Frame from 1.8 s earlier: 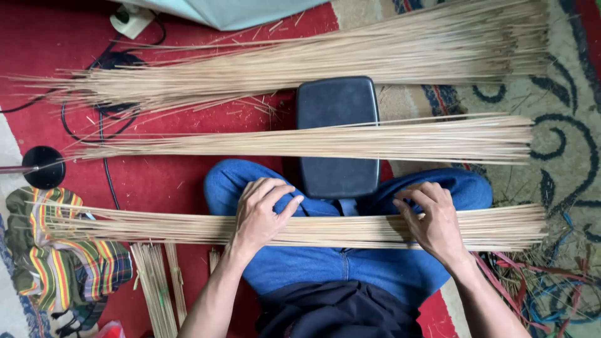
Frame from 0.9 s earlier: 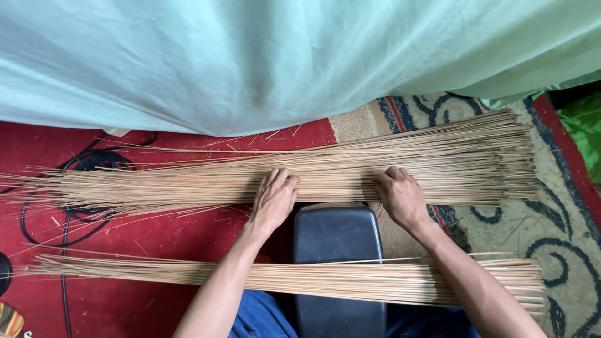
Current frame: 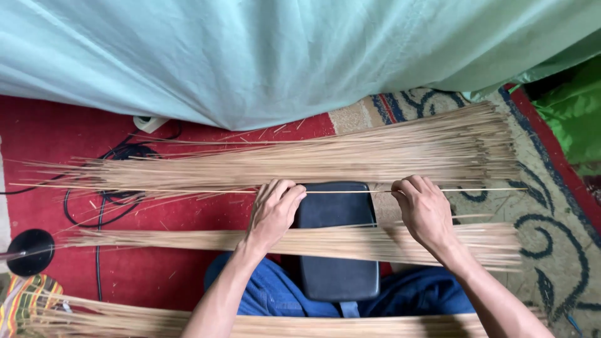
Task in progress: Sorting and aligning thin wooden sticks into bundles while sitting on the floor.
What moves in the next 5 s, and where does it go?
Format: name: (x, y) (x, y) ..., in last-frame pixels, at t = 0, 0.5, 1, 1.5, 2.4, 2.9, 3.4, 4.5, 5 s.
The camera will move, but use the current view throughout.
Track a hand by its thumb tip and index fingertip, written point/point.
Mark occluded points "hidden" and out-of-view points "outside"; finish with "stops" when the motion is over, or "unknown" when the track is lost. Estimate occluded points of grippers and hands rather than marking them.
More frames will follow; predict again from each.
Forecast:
single thin stick: (329, 192) (324, 328) hidden hidden hidden hidden hidden hidden hidden
single thin stick: hidden hidden hidden hidden hidden hidden (326, 217) (314, 231) (314, 231)
left hand: (305, 195)/(305, 191) (294, 334)/(300, 330) outside (293, 255)/(293, 252) (290, 157)/(291, 154) (291, 155)/(291, 153) (291, 222)/(295, 218) (292, 334)/(292, 337) (294, 265)/(288, 260)
right hand: (393, 194)/(394, 190) (405, 329)/(406, 328) outside (386, 262)/(387, 256) (367, 154)/(366, 151) (368, 156)/(370, 155) (395, 213)/(396, 208) outside/(396, 335) (383, 273)/(384, 261)

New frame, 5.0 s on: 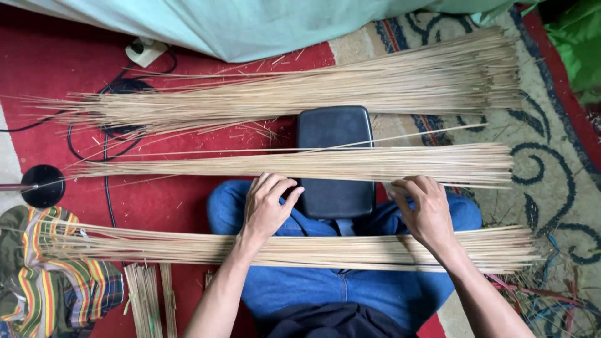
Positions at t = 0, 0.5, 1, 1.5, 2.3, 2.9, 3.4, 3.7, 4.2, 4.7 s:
bundle of long thin sticks: (319, 165) (321, 154) (313, 149) stops
left hand: (303, 188)/(297, 184) (298, 148)/(296, 138) (293, 97)/(292, 87) (296, 97)/(295, 92) (289, 209)/(296, 206) (300, 224)/(294, 217) (285, 105)/(283, 102) (285, 84)/(284, 76) (284, 87)/(285, 84) (281, 81)/(281, 79)
right hand: (389, 195)/(392, 184) (380, 147)/(388, 134) (371, 89)/(370, 82) (372, 83)/(373, 80) (383, 214)/(383, 212) (378, 227)/(381, 224) (375, 107)/(376, 103) (369, 75)/(369, 73) (365, 76)/(367, 75) (379, 79)/(380, 75)

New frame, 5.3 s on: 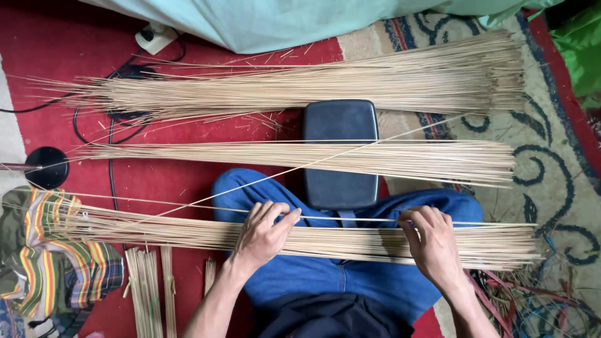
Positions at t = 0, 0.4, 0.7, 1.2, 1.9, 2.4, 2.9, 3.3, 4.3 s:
single thin stick: hidden hidden hidden hidden hidden hidden (333, 89) (330, 184) hidden
left hand: (294, 218)/(300, 208) (299, 237)/(303, 229) (306, 234)/(303, 209) (302, 105)/(300, 89) (303, 84)/(301, 81) (305, 86)/(305, 85) (293, 91)/(302, 88) (287, 190)/(301, 174) (277, 163)/(288, 118)
right hand: (402, 226)/(399, 220) (397, 248)/(396, 240) (397, 239)/(397, 231) (398, 110)/(398, 104) (377, 83)/(378, 82) (374, 80)/(377, 80) (396, 90)/(396, 89) (403, 191)/(400, 183) (394, 166)/(384, 113)

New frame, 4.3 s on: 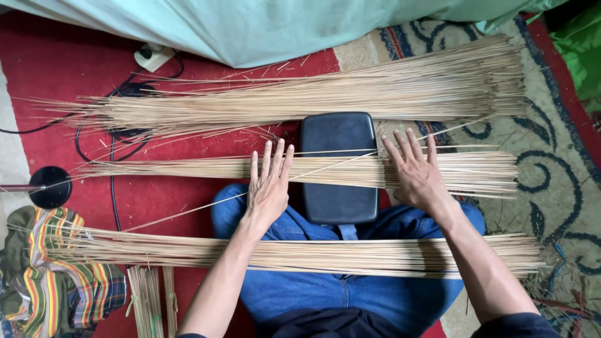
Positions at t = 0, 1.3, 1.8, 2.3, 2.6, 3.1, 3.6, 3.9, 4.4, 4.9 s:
bundle of long thin sticks: (319, 257) (319, 257) (323, 262) (313, 196) (315, 173) (317, 179) (316, 182) (317, 179) (317, 169) (319, 165)
bundle of long thin sticks: (323, 170) (312, 174) (314, 185) (314, 185) (314, 185) hidden hidden hidden hidden hidden
left hand: (279, 191)/(290, 147) (312, 201)/(298, 171) (306, 261)/(305, 258) (288, 195)/(285, 189) (291, 177)/(292, 157) (302, 203)/(298, 154) (279, 186)/(280, 178) (278, 183)/(279, 176) (280, 170)/(305, 116) (285, 162)/(308, 108)
right hand: (400, 192)/(388, 138) (387, 209)/(387, 157) (393, 269)/(387, 245) (416, 211)/(408, 180) (406, 195)/(397, 160) (371, 208)/(388, 166) (394, 198)/(391, 180) (394, 195)/(392, 181) (392, 199)/(384, 151) (373, 230)/(379, 158)

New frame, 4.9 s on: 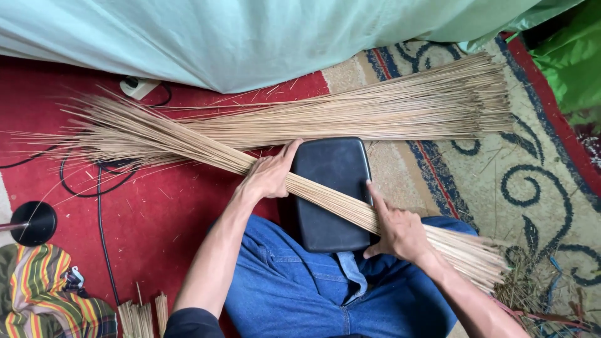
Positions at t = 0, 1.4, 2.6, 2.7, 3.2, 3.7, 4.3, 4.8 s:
small black plastic stool: (333, 194) (326, 204) (326, 206) (325, 206) (324, 203) (324, 203) (324, 203) (317, 204)
bundle of long thin sticks: (312, 192) (299, 216) (307, 210) (307, 211) (305, 204) (305, 204) (305, 204) (298, 211)
large pile of long thin sticks: (316, 117) (316, 117) (316, 117) (316, 117) (316, 117) (317, 106) (311, 98) (303, 120)
left hand: (278, 192)/(298, 138) (282, 240)/(261, 191) (253, 200)/(271, 172) (258, 229)/(269, 163) (257, 184)/(261, 184) (255, 167)/(275, 136) (280, 141)/(279, 134) (257, 239)/(273, 161)
right hand: (369, 257)/(371, 184) (383, 183)/(338, 177) (384, 241)/(379, 177) (379, 252)/(384, 177) (382, 188)/(375, 176) (373, 162)/(376, 130) (371, 147)/(371, 131) (367, 269)/(363, 188)

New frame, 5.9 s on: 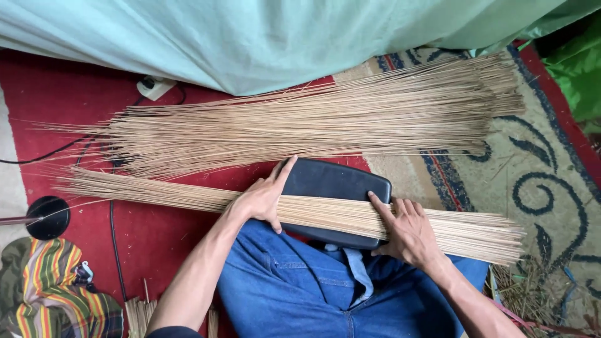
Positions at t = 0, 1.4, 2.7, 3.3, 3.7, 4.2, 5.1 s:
small black plastic stool: (331, 203) (347, 199) (339, 202) stops
bundle of long thin sticks: (313, 211) (320, 201) (287, 194) (192, 258) (268, 125) (430, 54) (413, 70)
left hand: (277, 233)/(294, 156) (285, 206)/(284, 192) (230, 198)/(237, 181) (340, 295)/(341, 297) (394, 290)/(375, 317) (416, 222)/(381, 243) (398, 213)/(381, 222)
right hand: (375, 259)/(372, 193) (415, 204)/(395, 167) (399, 195)/(404, 185) (337, 265)/(350, 268) (313, 283)/(318, 270) (324, 215)/(330, 205) (370, 221)/(374, 214)

